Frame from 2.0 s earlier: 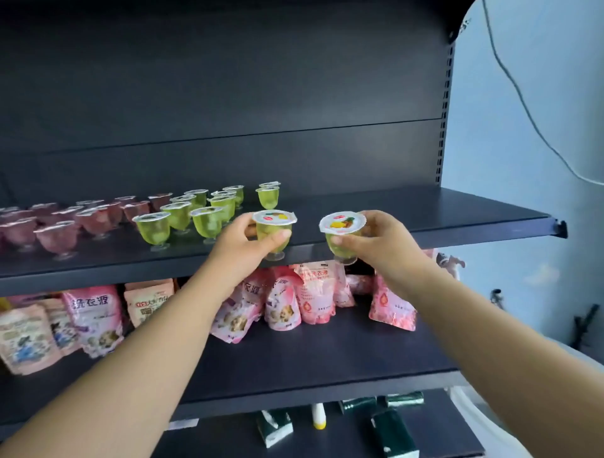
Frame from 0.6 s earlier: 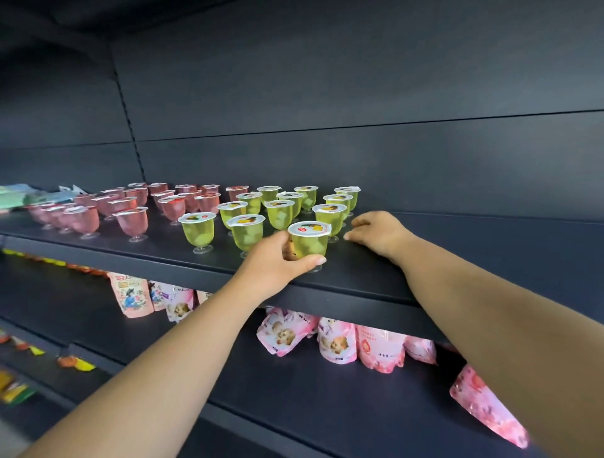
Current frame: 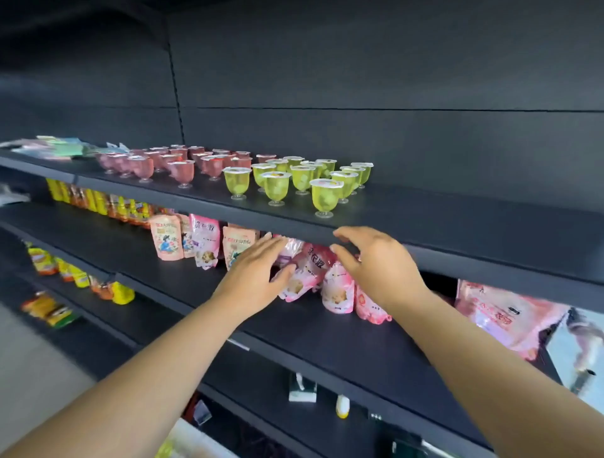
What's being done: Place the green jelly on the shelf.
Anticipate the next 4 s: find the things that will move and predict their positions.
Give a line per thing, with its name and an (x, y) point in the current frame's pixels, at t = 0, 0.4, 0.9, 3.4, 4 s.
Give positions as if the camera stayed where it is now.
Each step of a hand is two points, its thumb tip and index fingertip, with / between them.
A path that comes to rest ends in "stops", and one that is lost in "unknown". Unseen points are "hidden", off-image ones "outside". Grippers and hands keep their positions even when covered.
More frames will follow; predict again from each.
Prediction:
left hand: (294, 260)/(286, 233) (110, 429)/(128, 395) outside unknown
right hand: (331, 240)/(330, 223) (176, 433)/(198, 403) outside unknown

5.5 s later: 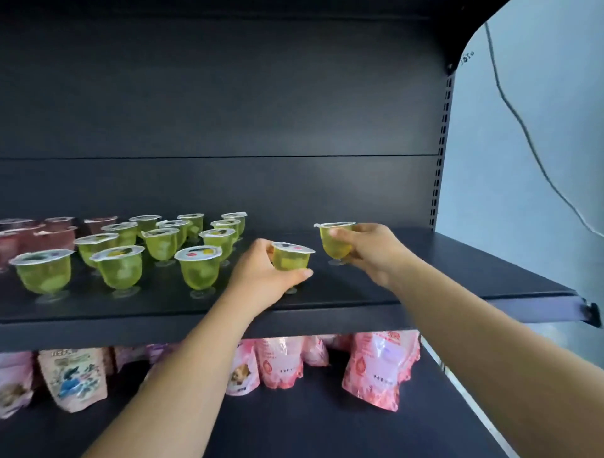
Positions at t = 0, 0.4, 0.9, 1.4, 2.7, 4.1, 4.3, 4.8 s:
green jelly cup: (291, 261) (285, 247) (284, 241) (277, 235) stops
green jelly cup: (336, 240) (311, 230) (279, 223) (274, 222) stops
left hand: (315, 266)/(287, 247) (303, 256)/(289, 249) (303, 247)/(274, 236) (292, 240)/(270, 235) (316, 352)/(305, 328) unknown
right hand: (326, 231)/(324, 231) (301, 230)/(303, 229) (276, 223)/(273, 220) (272, 229)/(270, 221) (365, 333)/(366, 294) unknown

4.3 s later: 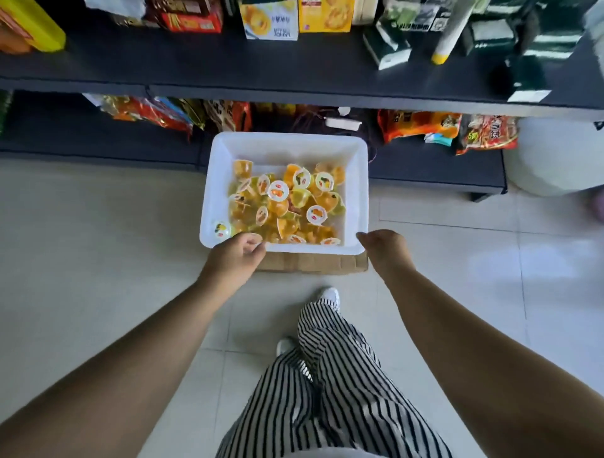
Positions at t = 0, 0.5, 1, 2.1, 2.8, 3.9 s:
green jelly cup: (299, 197) (299, 197) (300, 199) (326, 29) hidden hidden
green jelly cup: hidden (336, 201) (336, 205) (395, 44) hidden hidden
left hand: (265, 241)/(259, 240) (303, 196)/(291, 196) (308, 195)/(292, 196) (330, 36)/(337, 22) unknown
right hand: (361, 234)/(367, 254) (337, 203)/(334, 216) (332, 195)/(329, 208) (400, 22)/(382, 34) unknown

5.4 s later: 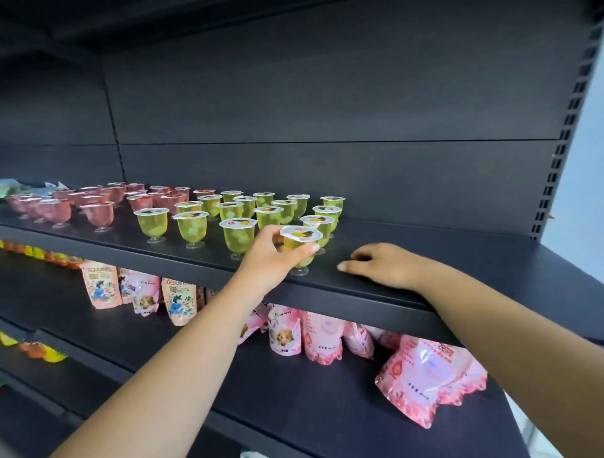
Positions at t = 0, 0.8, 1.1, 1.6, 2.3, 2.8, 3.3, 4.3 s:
left hand: (316, 239)/(293, 224) (267, 322)/(267, 290) outside outside outside outside outside outside
right hand: (334, 262)/(345, 257) (332, 361)/(356, 312) outside outside outside outside outside outside

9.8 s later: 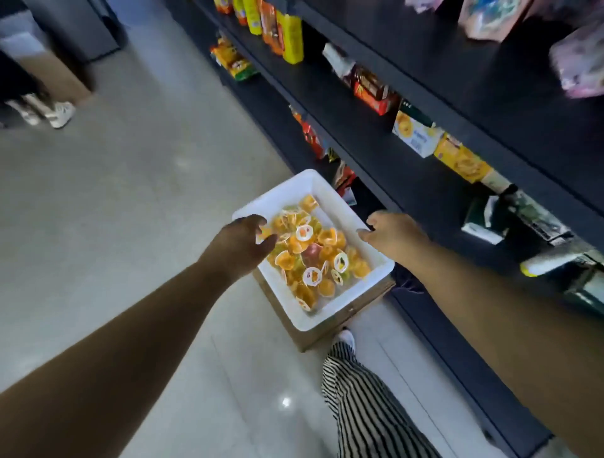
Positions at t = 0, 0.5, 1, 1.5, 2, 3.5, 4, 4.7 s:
green jelly cup: hidden hidden (335, 275) (339, 274) (343, 273) (403, 161) hidden hidden
green jelly cup: (341, 263) (341, 263) (343, 263) (347, 261) (373, 268) (458, 195) hidden hidden
left hand: (275, 233)/(264, 218) (299, 257)/(292, 254) (304, 261)/(300, 260) (343, 240)/(349, 252) (351, 266)/(345, 267) (400, 159)/(410, 158) unknown
right hand: (354, 228)/(367, 234) (333, 266)/(343, 275) (341, 258)/(352, 261) (356, 251)/(347, 259) (369, 259)/(368, 261) (459, 169)/(457, 184) unknown

